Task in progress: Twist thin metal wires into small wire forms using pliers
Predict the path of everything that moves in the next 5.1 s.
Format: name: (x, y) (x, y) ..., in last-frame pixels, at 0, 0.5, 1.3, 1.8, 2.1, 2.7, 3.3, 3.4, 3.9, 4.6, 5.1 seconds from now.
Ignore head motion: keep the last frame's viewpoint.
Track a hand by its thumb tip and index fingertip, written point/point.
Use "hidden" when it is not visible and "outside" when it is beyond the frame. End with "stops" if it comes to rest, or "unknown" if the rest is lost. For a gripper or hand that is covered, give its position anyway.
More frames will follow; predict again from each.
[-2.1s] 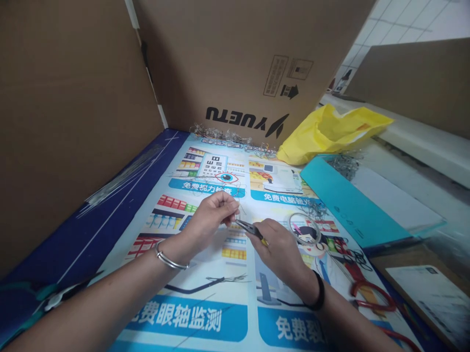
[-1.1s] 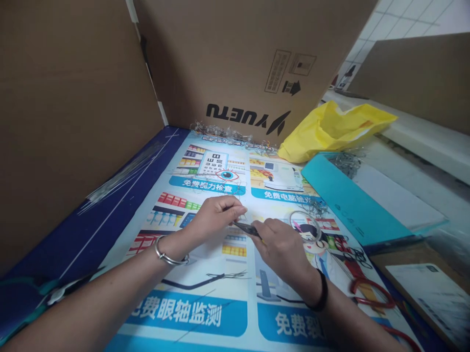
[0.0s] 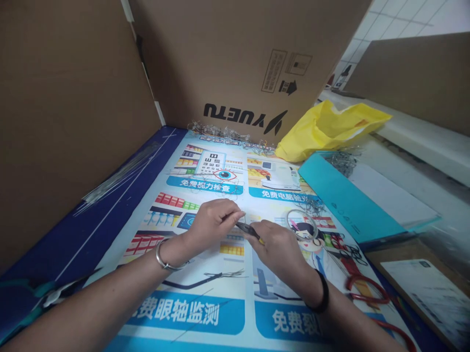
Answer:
yellow-handled needle-nose pliers: (250, 230) (254, 221) (255, 219) (254, 221) (254, 219) (260, 220) (264, 219) (267, 218) (266, 216) (267, 208) (259, 205)
thin metal wire piece: (237, 221) (234, 205) (240, 209) (240, 210) (231, 201) (248, 225) (249, 227) (251, 227) (246, 221) (217, 190) (216, 190)
left hand: (242, 213)/(240, 223) (233, 200)/(235, 207) (239, 204)/(240, 212) (237, 205)/(239, 213) (230, 199)/(231, 206) (245, 225)/(246, 232) (248, 225)/(249, 235) (247, 227)/(251, 237) (240, 218)/(239, 223) (215, 187)/(213, 190) (214, 189)/(213, 193)
right hand: (246, 234)/(252, 233) (252, 225)/(257, 223) (255, 224)/(260, 224) (251, 225)/(256, 227) (251, 223)/(255, 226) (250, 228)/(250, 231) (251, 230)/(254, 233) (253, 228)/(256, 231) (255, 224)/(254, 229) (272, 206)/(256, 214) (260, 203)/(255, 217)

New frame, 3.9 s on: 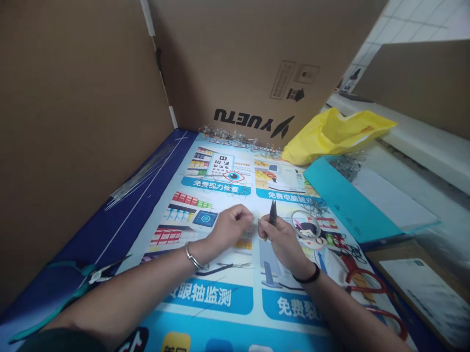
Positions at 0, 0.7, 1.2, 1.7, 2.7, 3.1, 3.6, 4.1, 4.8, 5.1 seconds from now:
yellow-handled needle-nose pliers: (273, 215) (274, 208) (267, 205) (268, 188) (251, 176) (257, 180) (250, 208) (254, 231) (249, 224) (256, 221)
thin metal wire piece: (255, 219) (230, 191) (228, 191) (222, 185) (203, 172) (226, 187) (228, 222) (218, 235) (226, 241) (226, 246)
small twisted wire form: hidden hidden hidden hidden hidden (243, 197) (237, 226) (232, 234) (233, 232) (238, 235)
left hand: (251, 216)/(249, 220) (228, 188)/(226, 191) (227, 189)/(225, 193) (220, 184)/(219, 189) (200, 167)/(199, 172) (225, 185)/(222, 189) (227, 223)/(225, 224) (214, 236)/(212, 239) (225, 240)/(224, 242) (219, 251)/(222, 254)
right hand: (263, 222)/(263, 226) (279, 207)/(264, 213) (268, 204)/(263, 216) (270, 195)/(270, 193) (248, 182)/(249, 184) (252, 191)/(252, 194) (247, 222)/(245, 220) (254, 242)/(251, 241) (242, 231)/(256, 239) (251, 229)/(263, 235)

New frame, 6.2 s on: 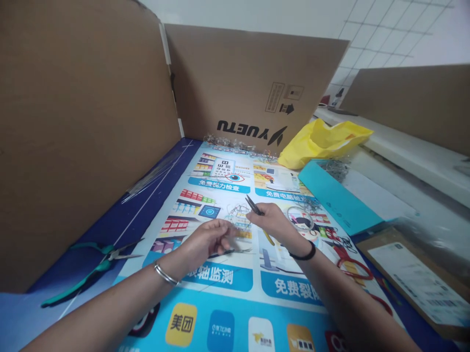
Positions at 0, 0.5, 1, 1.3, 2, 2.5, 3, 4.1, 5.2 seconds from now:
left hand: (230, 226)/(232, 231) (230, 228)/(228, 232) (231, 231)/(226, 231) (229, 231)/(227, 231) (213, 204)/(212, 196) (237, 222)/(241, 211) (232, 224)/(243, 203) (234, 220)/(242, 208) (238, 208)/(241, 210)

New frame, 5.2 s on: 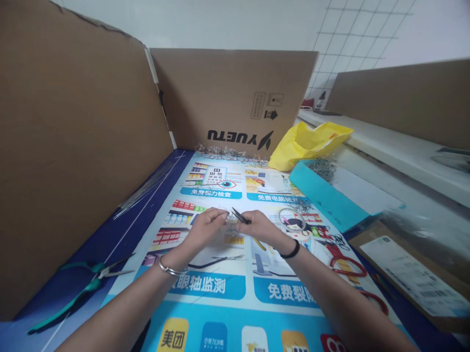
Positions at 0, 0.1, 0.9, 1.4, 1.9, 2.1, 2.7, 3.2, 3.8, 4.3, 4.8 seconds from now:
yellow-handled needle-nose pliers: (242, 218) (242, 219) (242, 219) (240, 220) (241, 220) (239, 221) (237, 226) (237, 224) (234, 223) (233, 224) (238, 220)
small twisted wire form: (231, 224) (231, 224) (229, 223) (228, 223) (229, 224) (228, 226) (226, 233) (226, 232) (220, 234) (218, 230) (220, 225)
left hand: (226, 214)/(230, 217) (225, 212)/(229, 216) (219, 216)/(227, 212) (220, 217)/(225, 213) (222, 219)/(226, 212) (226, 227)/(226, 213) (216, 227)/(225, 222) (220, 229)/(225, 221) (215, 220)/(220, 217) (212, 218)/(218, 218) (209, 215)/(214, 214)
right hand: (238, 227)/(245, 230) (237, 227)/(246, 231) (238, 225)/(244, 230) (236, 226)/(241, 230) (236, 225)/(238, 229) (234, 227)/(238, 232) (233, 231)/(240, 235) (234, 231)/(241, 235) (231, 229)/(238, 233) (227, 230)/(236, 236) (230, 222)/(240, 229)

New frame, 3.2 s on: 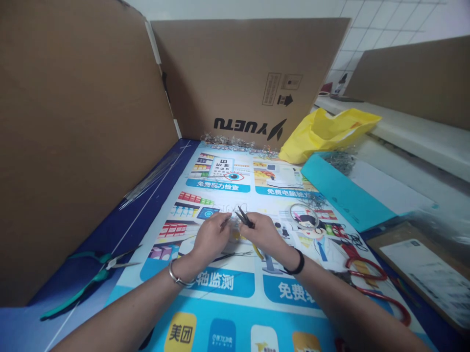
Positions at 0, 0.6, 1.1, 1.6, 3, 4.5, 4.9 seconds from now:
yellow-handled needle-nose pliers: (246, 220) (243, 218) (241, 219) (247, 215) (248, 230) (271, 220) (258, 226)
small twisted wire form: (234, 227) (228, 229) (226, 225) (228, 220) (231, 241) (222, 234) (226, 236)
left hand: (227, 223)/(233, 215) (223, 215)/(227, 212) (220, 212)/(225, 212) (217, 209)/(222, 208) (229, 228)/(221, 249) (220, 218)/(224, 219) (220, 225)/(225, 227)
right hand: (243, 226)/(251, 231) (239, 224)/(247, 229) (235, 225)/(245, 231) (239, 218)/(249, 225) (237, 235)/(235, 236) (258, 221)/(259, 230) (249, 231)/(255, 231)

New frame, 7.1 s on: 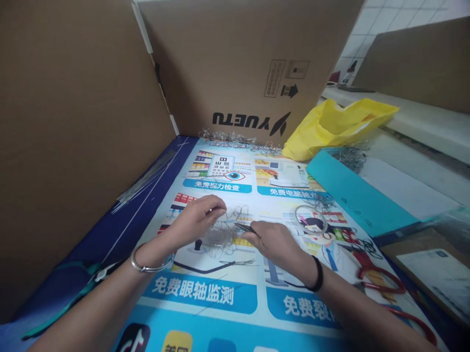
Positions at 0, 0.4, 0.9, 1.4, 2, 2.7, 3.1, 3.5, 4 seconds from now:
yellow-handled needle-nose pliers: (248, 229) (250, 225) (249, 223) (249, 225) (249, 226) (249, 225) (248, 226) (244, 223) (232, 210)
small twisted wire form: (222, 238) (218, 239) (219, 240) (220, 242) (218, 242) (217, 234) (213, 236) (214, 234) (219, 221)
left hand: (223, 212)/(226, 216) (208, 220)/(209, 224) (214, 229)/(207, 228) (211, 227)/(208, 231) (214, 232)/(211, 231) (209, 225)/(210, 217) (197, 224)/(209, 216) (196, 223)/(207, 214) (207, 212)/(212, 209)
right hand: (241, 234)/(253, 237) (244, 227)/(256, 236) (243, 226)/(255, 235) (243, 227)/(256, 236) (243, 228)/(255, 237) (243, 228)/(255, 237) (242, 227)/(256, 238) (237, 225)/(251, 236) (226, 212)/(240, 226)

